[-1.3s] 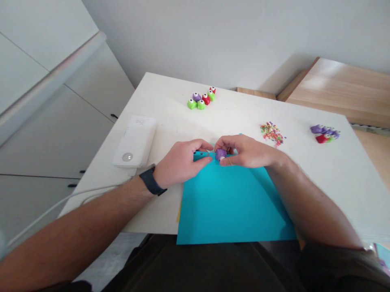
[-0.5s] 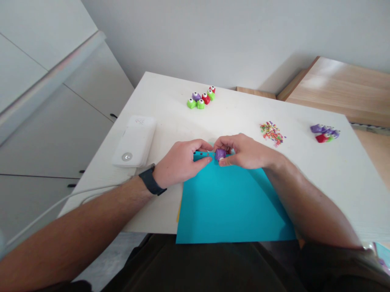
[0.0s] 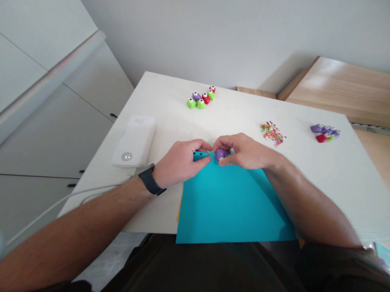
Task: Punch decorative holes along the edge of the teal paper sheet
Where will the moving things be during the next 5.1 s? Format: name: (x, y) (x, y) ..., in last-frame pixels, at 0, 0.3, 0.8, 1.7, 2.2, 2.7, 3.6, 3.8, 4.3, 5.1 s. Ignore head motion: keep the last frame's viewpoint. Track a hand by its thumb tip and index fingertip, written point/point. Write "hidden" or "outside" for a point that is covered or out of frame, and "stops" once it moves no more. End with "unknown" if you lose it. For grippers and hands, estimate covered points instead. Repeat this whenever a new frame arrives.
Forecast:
left hand: (211, 158)/(213, 151) (211, 157)/(212, 150) (210, 158)/(212, 151) (221, 166)/(218, 147) (221, 168)/(217, 149) (222, 167)/(219, 148) (217, 160)/(217, 146) (215, 158)/(217, 147) (212, 162)/(215, 147) (215, 162)/(216, 153)

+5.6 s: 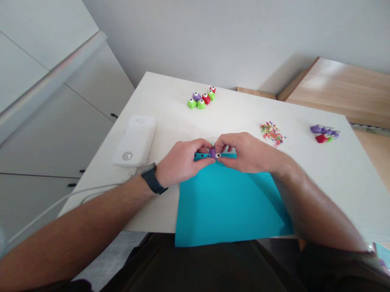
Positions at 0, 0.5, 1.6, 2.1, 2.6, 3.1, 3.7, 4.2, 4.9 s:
left hand: (215, 160)/(214, 152) (215, 161)/(214, 152) (214, 160)/(214, 152) (214, 161)/(214, 153) (214, 161)/(214, 153) (214, 161)/(214, 151) (215, 162)/(213, 149) (213, 161)/(213, 150) (220, 168)/(215, 154)

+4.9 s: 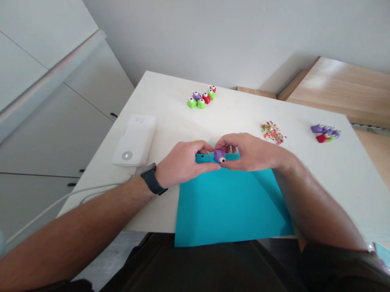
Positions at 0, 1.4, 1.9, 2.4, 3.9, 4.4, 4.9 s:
left hand: (221, 168)/(215, 153) (221, 168)/(218, 164) (221, 169)/(218, 164) (221, 167)/(218, 162) (213, 158)/(213, 153) stops
right hand: (225, 164)/(217, 155) (224, 142)/(217, 142) (216, 143)/(210, 147) (234, 142)/(232, 138) (226, 164)/(220, 157) stops

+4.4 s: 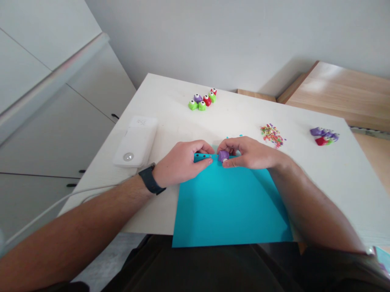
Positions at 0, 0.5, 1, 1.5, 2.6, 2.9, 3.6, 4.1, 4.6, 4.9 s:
left hand: (213, 160)/(213, 155) (213, 160)/(213, 154) (222, 168)/(216, 147) (228, 171)/(223, 153) (217, 164)/(215, 152) (214, 160)/(216, 156) (214, 158)/(216, 157) (216, 159)/(217, 153) (217, 164)/(217, 156) (217, 163)/(217, 157)

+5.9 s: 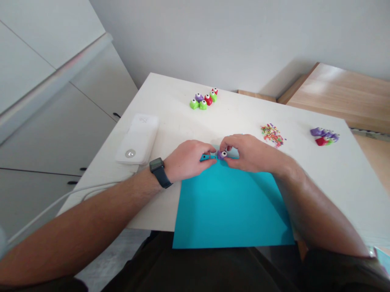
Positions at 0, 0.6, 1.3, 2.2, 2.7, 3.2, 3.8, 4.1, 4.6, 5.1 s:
purple craft punch: (222, 154) (260, 130) (309, 140) (314, 139) (308, 143) (324, 134) (321, 141) (320, 146) stops
green craft punch: (203, 105) (203, 105) (203, 105) (203, 105) (203, 105) (203, 105) (203, 105) (203, 105) (204, 108) (233, 149)
left hand: (216, 161)/(216, 154) (215, 163)/(212, 161) (214, 163)/(211, 161) (214, 162)/(211, 160) (214, 162)/(212, 160) (214, 161)/(211, 161) (213, 162)/(212, 161) stops
right hand: (227, 159)/(222, 154) (263, 133)/(265, 130) (308, 139)/(315, 142) (309, 136)/(314, 139) (315, 139)/(290, 140) (322, 130)/(321, 133) (287, 132)/(293, 126) (228, 119)/(230, 110) (205, 110)/(206, 105) (233, 160)/(228, 145)

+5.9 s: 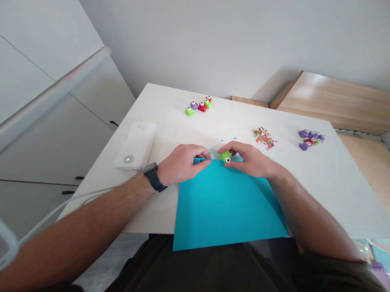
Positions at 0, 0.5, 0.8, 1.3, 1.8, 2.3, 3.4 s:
teal paper sheet: (227, 200) (226, 199) (226, 200) (224, 199) (223, 201) (220, 203) (219, 203)
left hand: (210, 162)/(210, 161) (211, 161)/(210, 161) (210, 160)/(210, 161) (211, 161)/(211, 161) (211, 161)/(211, 162) (212, 162)/(211, 163) (221, 174)/(215, 157)
right hand: (226, 164)/(219, 154) (226, 165)/(219, 155) (224, 169)/(218, 157) (224, 170)/(219, 160) (225, 170)/(220, 161) (223, 171)/(220, 165) (223, 170)/(219, 165)

